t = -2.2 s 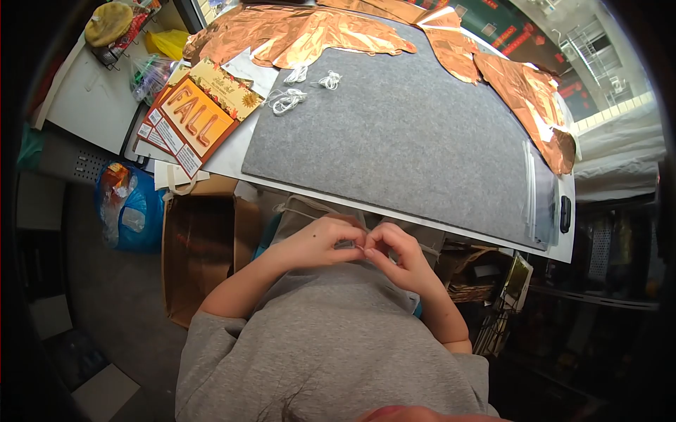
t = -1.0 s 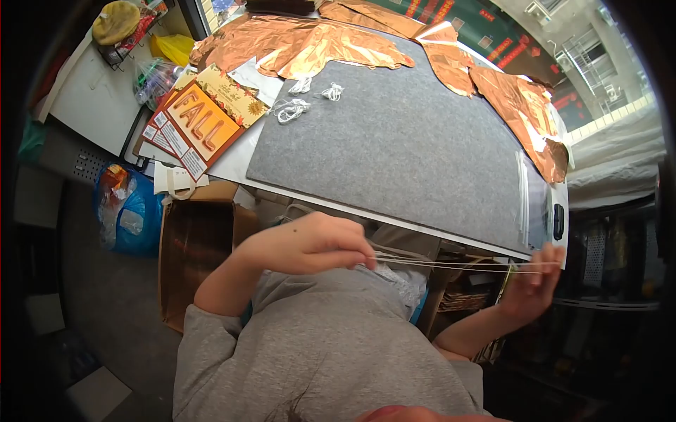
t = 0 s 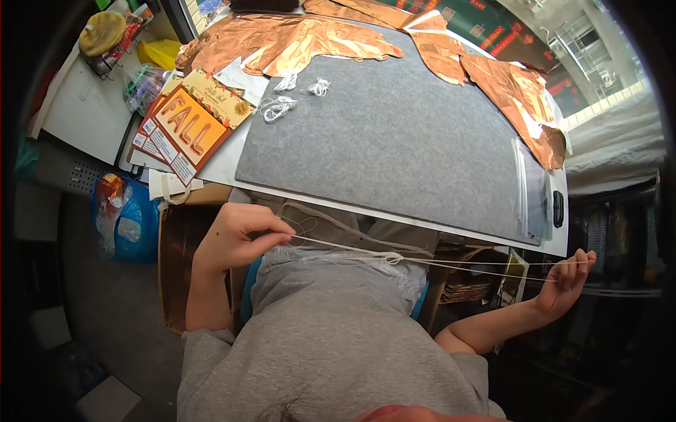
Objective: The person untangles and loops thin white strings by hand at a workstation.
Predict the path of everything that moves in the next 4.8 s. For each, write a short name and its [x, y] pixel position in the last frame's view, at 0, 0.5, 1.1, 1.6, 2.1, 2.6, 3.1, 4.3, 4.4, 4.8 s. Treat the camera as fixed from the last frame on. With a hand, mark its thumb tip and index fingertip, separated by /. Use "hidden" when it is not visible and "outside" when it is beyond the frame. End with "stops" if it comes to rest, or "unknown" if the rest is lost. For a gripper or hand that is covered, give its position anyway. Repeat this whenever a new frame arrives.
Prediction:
thin white string: [393, 257] [307, 244] [284, 233] [328, 232] [339, 249] [360, 253] [366, 257] [365, 250] [364, 252] [360, 248]
left hand: [285, 238]/[287, 234] [277, 249]/[282, 250] [123, 191]/[135, 206] [172, 194]/[171, 206] [312, 243]/[313, 234] [351, 276]/[351, 266] [362, 252]/[364, 247] [300, 220]/[309, 234] [285, 215]/[295, 229] [226, 208]/[235, 217]
right hand: [589, 266]/[587, 265] [361, 304]/[353, 268] [398, 250]/[393, 265] [476, 249]/[473, 255] [371, 252]/[369, 244] [374, 255]/[370, 256] [374, 256]/[370, 253] [441, 236]/[432, 240] [465, 235]/[455, 237] [581, 261]/[575, 262]

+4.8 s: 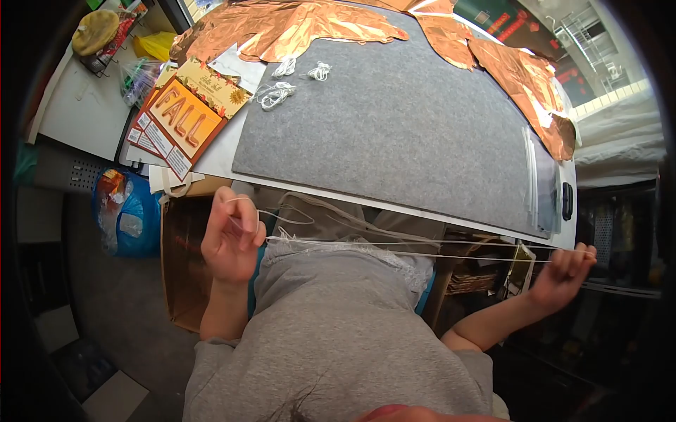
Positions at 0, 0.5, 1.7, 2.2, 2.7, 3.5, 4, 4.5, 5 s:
thin white string: [364, 246] [431, 257] [421, 232] [336, 211] [299, 228] hidden hidden [299, 225] [414, 293]
left hand: [221, 203]/[231, 212] [274, 234]/[269, 214] [298, 212]/[310, 218] [157, 134]/[180, 118] [69, 160]/[76, 143] [381, 262]/[396, 256] [385, 296]/[393, 283] [155, 199]/[159, 180] [397, 295]/[418, 271]
right hand: [592, 261]/[586, 262] [597, 252]/[598, 243] [541, 255]/[546, 238] [419, 247]/[406, 255] [477, 256]/[473, 261] [330, 254]/[328, 235] [306, 261]/[293, 227] [453, 243]/[443, 253] [417, 329]/[424, 310]

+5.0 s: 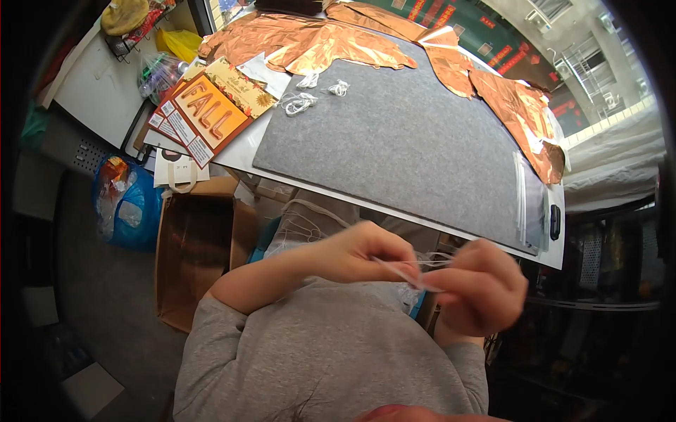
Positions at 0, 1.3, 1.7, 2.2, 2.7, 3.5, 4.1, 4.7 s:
thin white string: [420, 270] [263, 221] [306, 226] [362, 231] [335, 216] [399, 246] [372, 215] [380, 245]
left hand: [403, 277]/[420, 259] [199, 146]/[231, 168] [362, 222]/[365, 228] [363, 201]/[364, 193] [319, 196]/[328, 188] [375, 257]/[385, 258] [355, 200]/[361, 216] [366, 238]/[372, 235]
right hand: [427, 294]/[433, 273] [370, 241]/[358, 239] [356, 256]/[344, 247] [369, 246]/[375, 217] [331, 248]/[336, 234] [419, 241]/[417, 240] [365, 258]/[386, 217] [386, 252]/[387, 239]

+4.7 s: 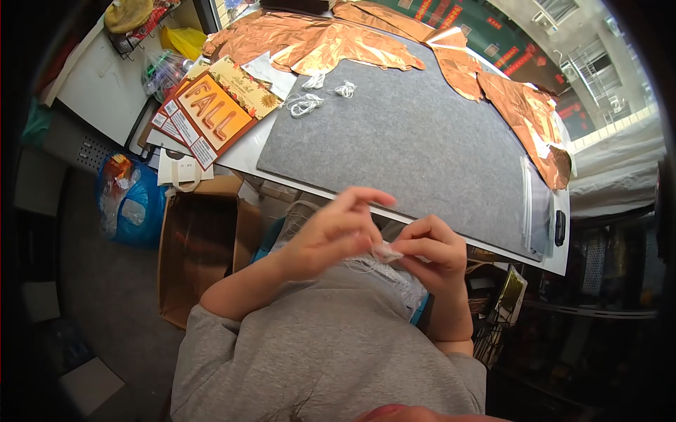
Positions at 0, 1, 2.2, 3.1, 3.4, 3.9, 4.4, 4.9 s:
thin white string: [386, 252] [357, 213] hidden [326, 107] stops
thin white string: hidden hidden hidden hidden hidden [333, 248] [350, 250] [392, 268]
left hand: [371, 247]/[377, 243] [359, 191]/[373, 206] [344, 147]/[359, 147] [322, 140]/[345, 123] [313, 204]/[328, 199] [328, 258]/[331, 244] [320, 250]/[318, 244] [382, 286]/[404, 250]
right hand: [391, 259]/[392, 247] [368, 248]/[366, 234] [367, 275]/[371, 240] [364, 257]/[361, 251] [343, 259]/[345, 251] [348, 255]/[347, 251] [391, 264]/[389, 267] [400, 281]/[400, 272]

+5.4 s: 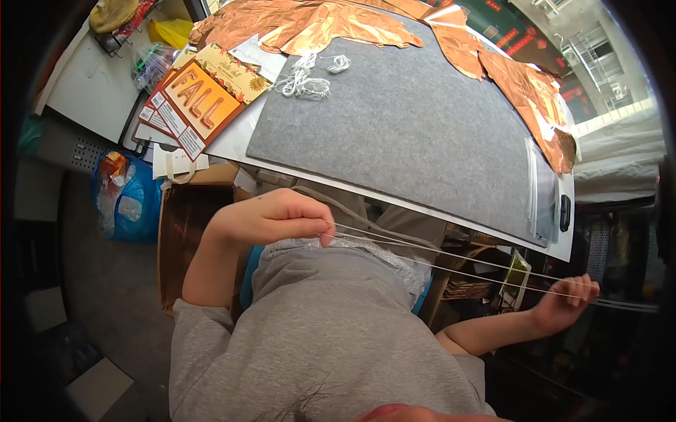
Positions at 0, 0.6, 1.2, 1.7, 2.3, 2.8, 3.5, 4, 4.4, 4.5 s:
thin white string: [444, 258] [408, 228] [413, 241] [417, 251] [443, 260] [445, 254] [450, 245] [450, 253] [524, 287] [514, 281]
left hand: [327, 229]/[328, 245] [395, 245]/[391, 250] [394, 250]/[391, 256] [364, 249]/[361, 262] [320, 234]/[321, 220] [417, 274]/[417, 277] [352, 234]/[333, 246] [304, 201]/[306, 210] [328, 233]/[336, 205] [351, 256]/[366, 221]
right hand: [594, 293]/[590, 295] [388, 271]/[412, 210] [473, 293]/[513, 259] [501, 255]/[493, 260] [606, 302]/[601, 307] [467, 254]/[460, 262] [615, 259]/[610, 267] [625, 317]/[617, 325] [622, 310]/[616, 315] [608, 293]/[600, 301]

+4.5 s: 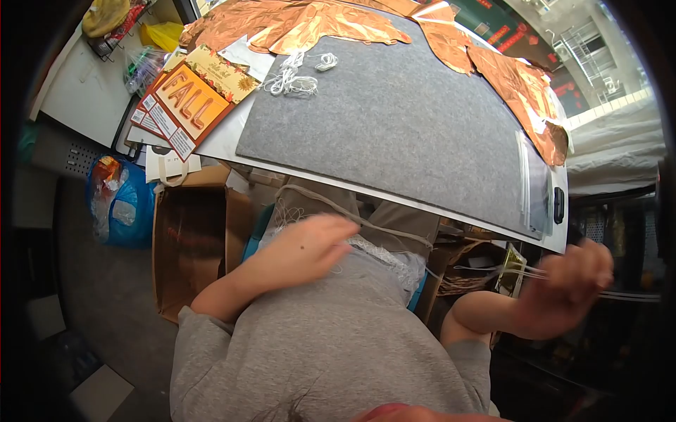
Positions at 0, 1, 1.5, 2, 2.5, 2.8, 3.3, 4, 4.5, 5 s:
thin white string: [507, 271] [389, 268] [370, 239] [356, 217] [396, 198] [329, 190] [323, 187] [365, 234] [349, 213] [312, 168]
left hand: [342, 252]/[357, 216] [374, 245]/[367, 273] [409, 277]/[404, 270] [349, 195]/[352, 143] [356, 182]/[373, 203] [316, 146]/[330, 164] [311, 149]/[327, 163] [362, 224]/[390, 224] [342, 204]/[367, 182] [291, 140]/[305, 107]
right hand: [605, 280]/[597, 288] [359, 271]/[402, 186] [357, 280]/[373, 204] [402, 219]/[398, 207] [416, 208]/[425, 206] [350, 231]/[352, 223] [354, 233]/[362, 220] [375, 226]/[376, 205] [369, 213]/[360, 194] [355, 237]/[342, 211]

